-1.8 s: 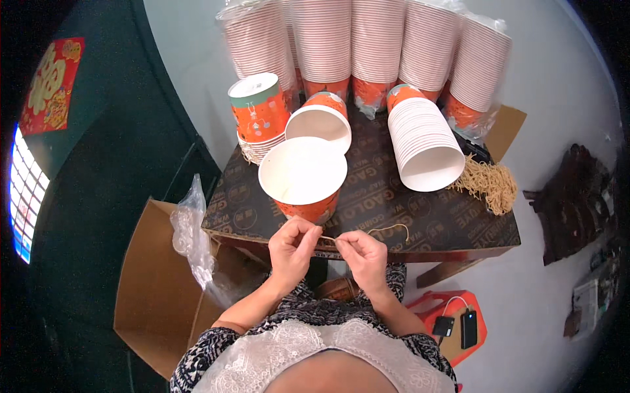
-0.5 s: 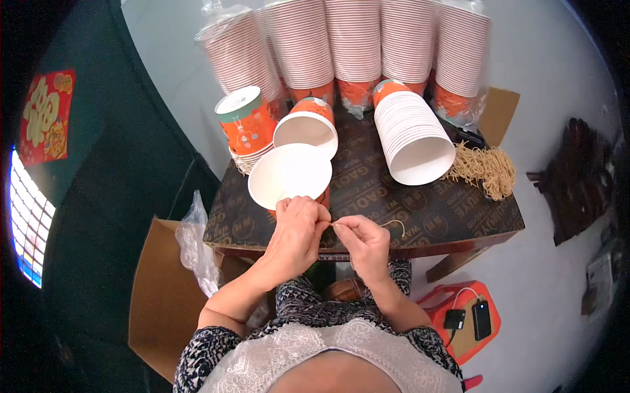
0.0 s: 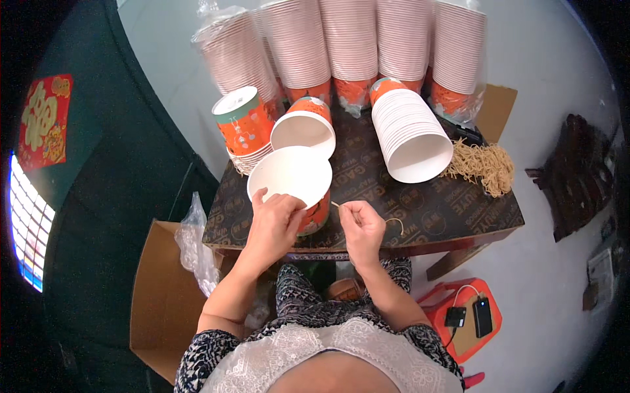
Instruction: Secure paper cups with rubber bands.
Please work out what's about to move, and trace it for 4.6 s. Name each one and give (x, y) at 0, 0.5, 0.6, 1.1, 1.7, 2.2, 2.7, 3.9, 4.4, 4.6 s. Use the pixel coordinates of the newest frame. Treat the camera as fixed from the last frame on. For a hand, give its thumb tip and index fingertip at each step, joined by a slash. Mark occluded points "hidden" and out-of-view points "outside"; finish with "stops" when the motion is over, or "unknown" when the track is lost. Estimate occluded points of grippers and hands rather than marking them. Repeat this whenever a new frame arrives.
orange paper cup with white interior: (291, 188) (291, 189) (292, 189) (292, 188) (293, 190) (295, 190) (295, 190) (302, 193) stops
thin tan string: (375, 222) (378, 223) (377, 223) (376, 223) (375, 224) (373, 225) (373, 224) (346, 194) stops
left hand: (302, 212)/(300, 211) (297, 208)/(293, 205) (297, 208)/(293, 205) (296, 207)/(294, 205) (305, 187)/(308, 183) (318, 202)/(322, 202) (317, 197)/(314, 201) (327, 197)/(329, 192) (335, 205)/(334, 201) (332, 204)/(331, 201)

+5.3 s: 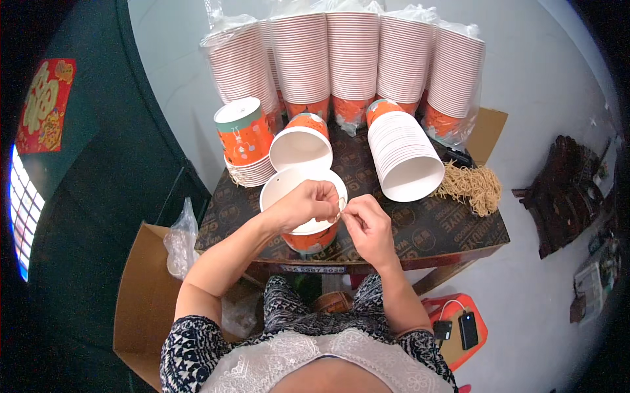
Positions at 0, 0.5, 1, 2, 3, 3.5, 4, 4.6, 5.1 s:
left hand: (336, 214)/(334, 211) (333, 215)/(335, 214) (329, 222)/(332, 217) (336, 218)/(337, 214) (336, 218)/(336, 219) (343, 217)/(341, 223) (343, 214)/(339, 220) (337, 215)/(333, 210) (335, 211)/(335, 205)
right hand: (345, 216)/(348, 212) (340, 222)/(340, 218) (348, 218)/(348, 211) (346, 207)/(347, 206) (355, 203)/(351, 205) (346, 202)/(343, 203) (346, 215)/(349, 209) (343, 220)/(346, 220) (350, 212)/(347, 201)

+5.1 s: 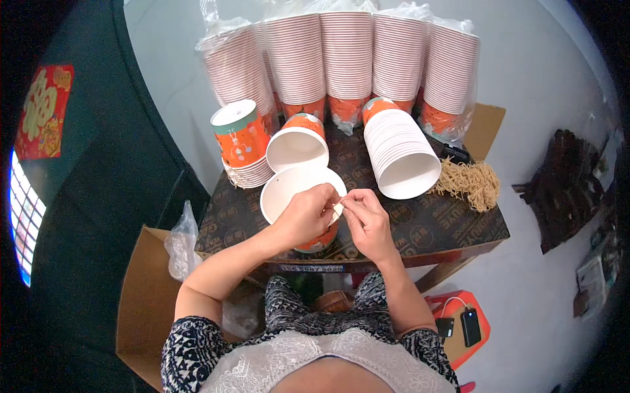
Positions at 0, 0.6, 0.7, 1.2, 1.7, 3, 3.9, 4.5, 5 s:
orange paper cup with white interior: (304, 205) (303, 205) (305, 205) (306, 203) (307, 203) (302, 200) (303, 204) (300, 202) (291, 199)
thin tan string: (340, 204) (339, 199) (339, 200) (344, 205) (345, 205) (344, 207) (345, 222) (346, 218) (348, 194)
left hand: (331, 210)/(332, 204) (336, 209)/(331, 201) (334, 208)/(331, 200) (335, 207)/(334, 200) (334, 207)/(332, 206) (332, 202)/(325, 199) (329, 207)/(325, 210) (287, 187)/(291, 183) (272, 227)/(271, 220)
right hand: (346, 211)/(343, 199) (341, 209)/(339, 202) (340, 211)/(339, 206) (349, 206)/(346, 199) (347, 213)/(348, 211) (341, 203)/(337, 209) (353, 222)/(346, 222) (366, 228)/(363, 230) (374, 221)/(364, 231)

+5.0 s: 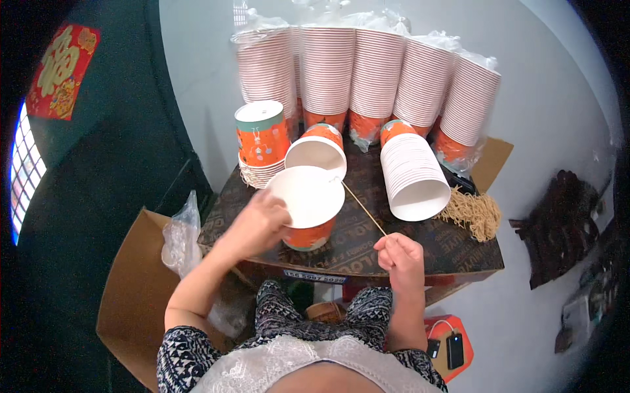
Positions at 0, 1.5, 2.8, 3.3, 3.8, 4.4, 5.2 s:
thin tan string: (364, 209) (345, 231) (351, 219) (342, 217) (340, 218) (338, 215) (319, 208)
left hand: (283, 231)/(284, 224) (314, 272)/(312, 273) (269, 278)/(265, 255) unknown
right hand: (386, 239)/(374, 247) (327, 271)/(326, 264) (353, 250)/(354, 251) (338, 251)/(340, 251) (338, 252)/(340, 252) (348, 249)/(352, 249) (342, 235)/(345, 238)

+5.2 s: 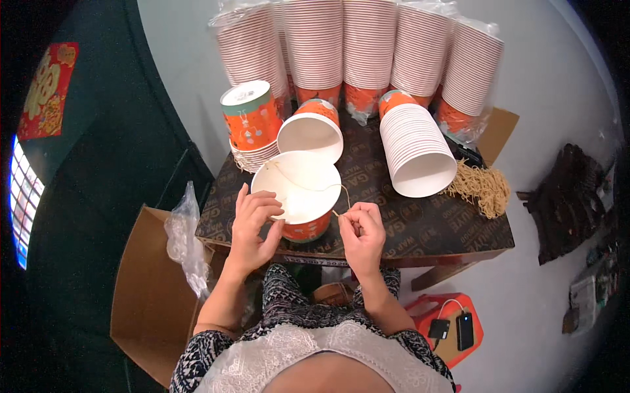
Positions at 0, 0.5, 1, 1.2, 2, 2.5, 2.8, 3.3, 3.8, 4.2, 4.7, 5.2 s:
thin tan string: (316, 190) (316, 189) (324, 187) (327, 186) (341, 196) (332, 180) (338, 194) (335, 207) (335, 199) (303, 182) (336, 204) (330, 210)
left hand: (280, 222)/(279, 215) (283, 215)/(284, 209) (322, 208)/(329, 199) (323, 207)/(323, 206) (335, 206)/(333, 205) (341, 207)/(335, 208) (339, 209)/(334, 207) (336, 207)/(330, 202) (332, 206)/(327, 203) (335, 209)/(326, 204) (330, 204)/(325, 202) (324, 192)/(319, 196)
right hand: (342, 217)/(345, 220) (339, 215)/(342, 217) (334, 210)/(337, 212) (335, 212)/(339, 211) (357, 210)/(354, 201) (345, 188)/(339, 181) (351, 199)/(349, 194) (340, 212)/(346, 212) (345, 203)/(341, 198) (344, 207)/(340, 200) (344, 210)/(348, 207) (349, 217)/(346, 215)

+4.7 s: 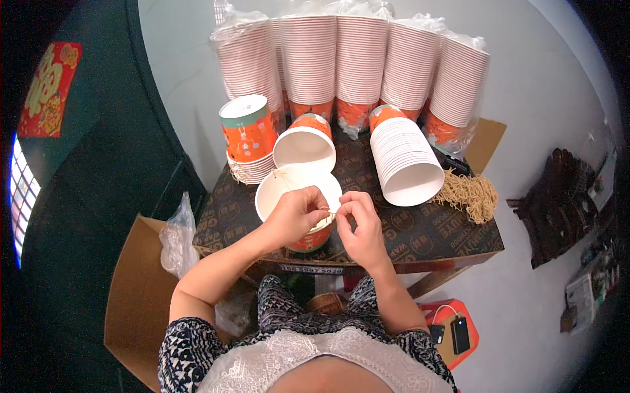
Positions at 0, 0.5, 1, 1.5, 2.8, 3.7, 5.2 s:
orange paper cup with white interior: (299, 205) (295, 206) (293, 206) (292, 207) (297, 207) (304, 205) (316, 205)
thin tan string: (330, 212) (324, 219) (319, 217) (319, 223) (310, 201) (313, 196) (333, 195)
left hand: (325, 212)/(320, 211) (318, 201)/(313, 205) (314, 203)/(305, 212) (322, 211)/(315, 213) (310, 219)/(319, 202) (317, 226)/(318, 220) (300, 235)/(302, 226)
right hand: (338, 218)/(342, 215) (342, 224)/(339, 222) (329, 229)/(326, 232) (332, 225)/(332, 223) (324, 227)/(324, 225) (326, 231)/(327, 229) (352, 219)/(354, 219)

